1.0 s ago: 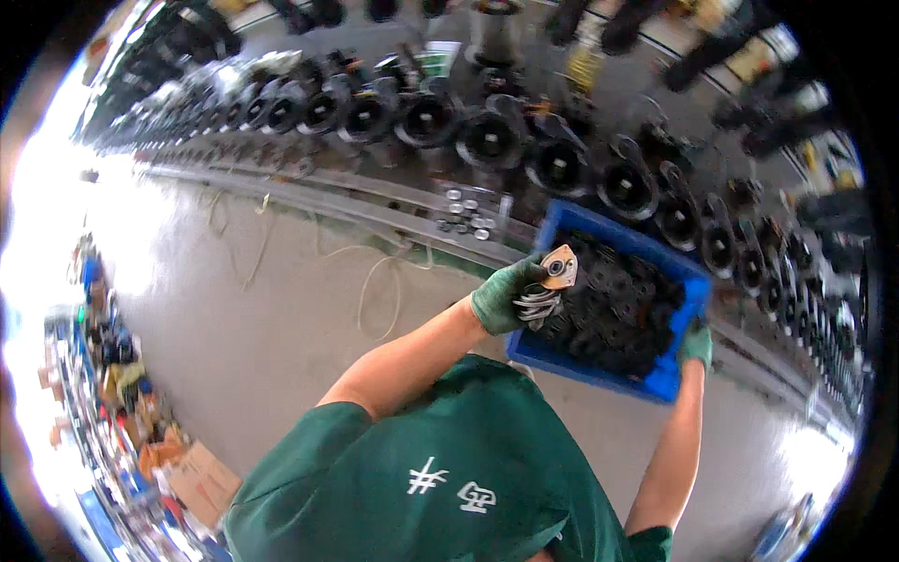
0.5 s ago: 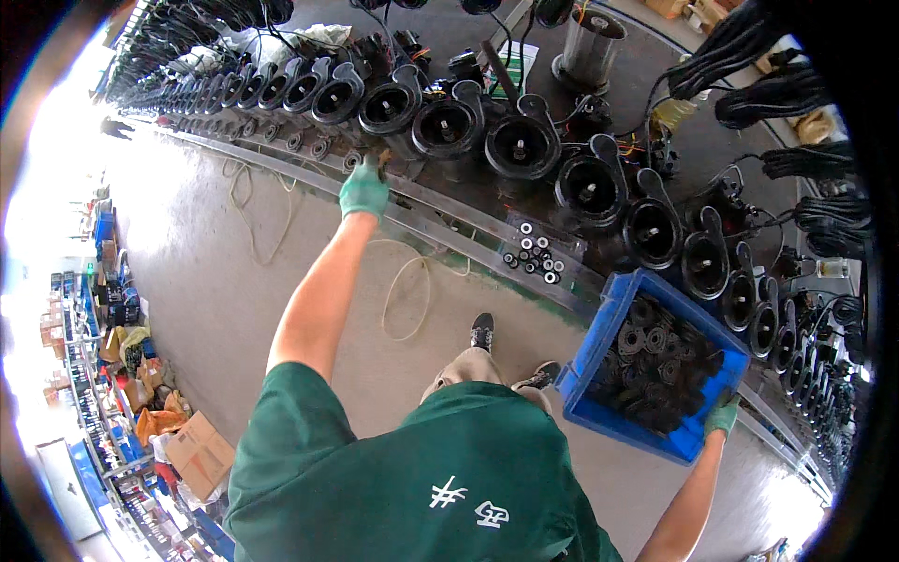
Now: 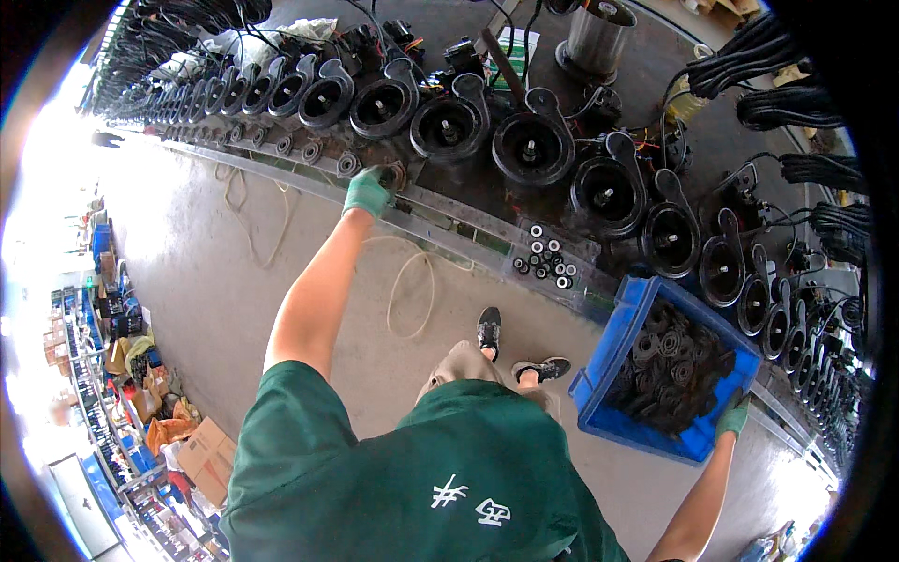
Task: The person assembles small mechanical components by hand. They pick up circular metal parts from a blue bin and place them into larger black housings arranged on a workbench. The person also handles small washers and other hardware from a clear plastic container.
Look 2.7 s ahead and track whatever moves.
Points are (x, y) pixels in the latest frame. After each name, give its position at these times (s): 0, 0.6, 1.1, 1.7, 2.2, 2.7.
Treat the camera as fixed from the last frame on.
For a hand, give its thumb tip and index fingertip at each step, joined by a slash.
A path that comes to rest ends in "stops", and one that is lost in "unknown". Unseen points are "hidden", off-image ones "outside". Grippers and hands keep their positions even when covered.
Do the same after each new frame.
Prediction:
stack of metal bearing plates: (382, 178) (420, 189) (420, 197) (479, 202) (500, 238) (495, 241)
left hand: (393, 182)/(393, 170) (445, 192)/(442, 174) (445, 212)/(440, 186) (483, 215)/(491, 191) (515, 252)/(503, 237) (512, 254)/(515, 236)

